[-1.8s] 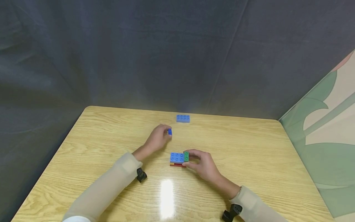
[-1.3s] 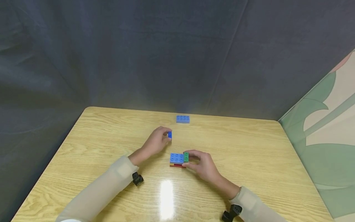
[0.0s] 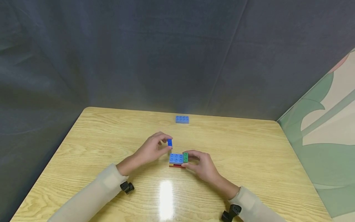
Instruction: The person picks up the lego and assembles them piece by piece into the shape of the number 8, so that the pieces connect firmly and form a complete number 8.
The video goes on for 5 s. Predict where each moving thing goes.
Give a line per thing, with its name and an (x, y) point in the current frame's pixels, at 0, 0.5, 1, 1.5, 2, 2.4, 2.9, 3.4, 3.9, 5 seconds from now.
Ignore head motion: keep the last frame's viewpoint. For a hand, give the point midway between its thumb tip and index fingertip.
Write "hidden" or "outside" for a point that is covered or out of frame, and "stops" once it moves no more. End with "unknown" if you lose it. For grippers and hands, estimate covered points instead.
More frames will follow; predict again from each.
small dark blue lego brick: (170, 142) (171, 148) (172, 153) stops
left hand: (176, 143) (177, 149) (178, 154) (178, 157) (177, 156) (178, 157) (178, 158) (178, 158) (178, 158) (179, 135)

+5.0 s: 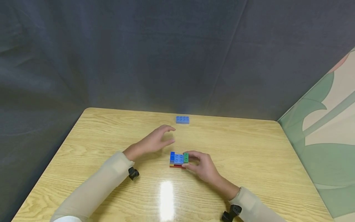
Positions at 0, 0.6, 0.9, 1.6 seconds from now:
left hand: (179, 135) (183, 125) (183, 121) unknown

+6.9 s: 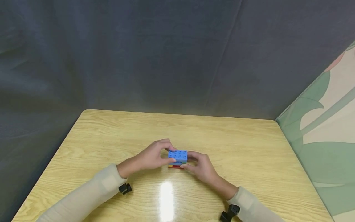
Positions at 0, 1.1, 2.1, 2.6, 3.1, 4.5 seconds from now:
light blue 2x4 lego brick: (178, 155) (178, 155) (178, 156) (177, 154) (178, 145) hidden
left hand: (180, 157) (180, 158) (176, 157) (176, 156) (176, 146) unknown
right hand: (185, 161) (184, 161) (190, 158) (188, 157) (188, 148) unknown

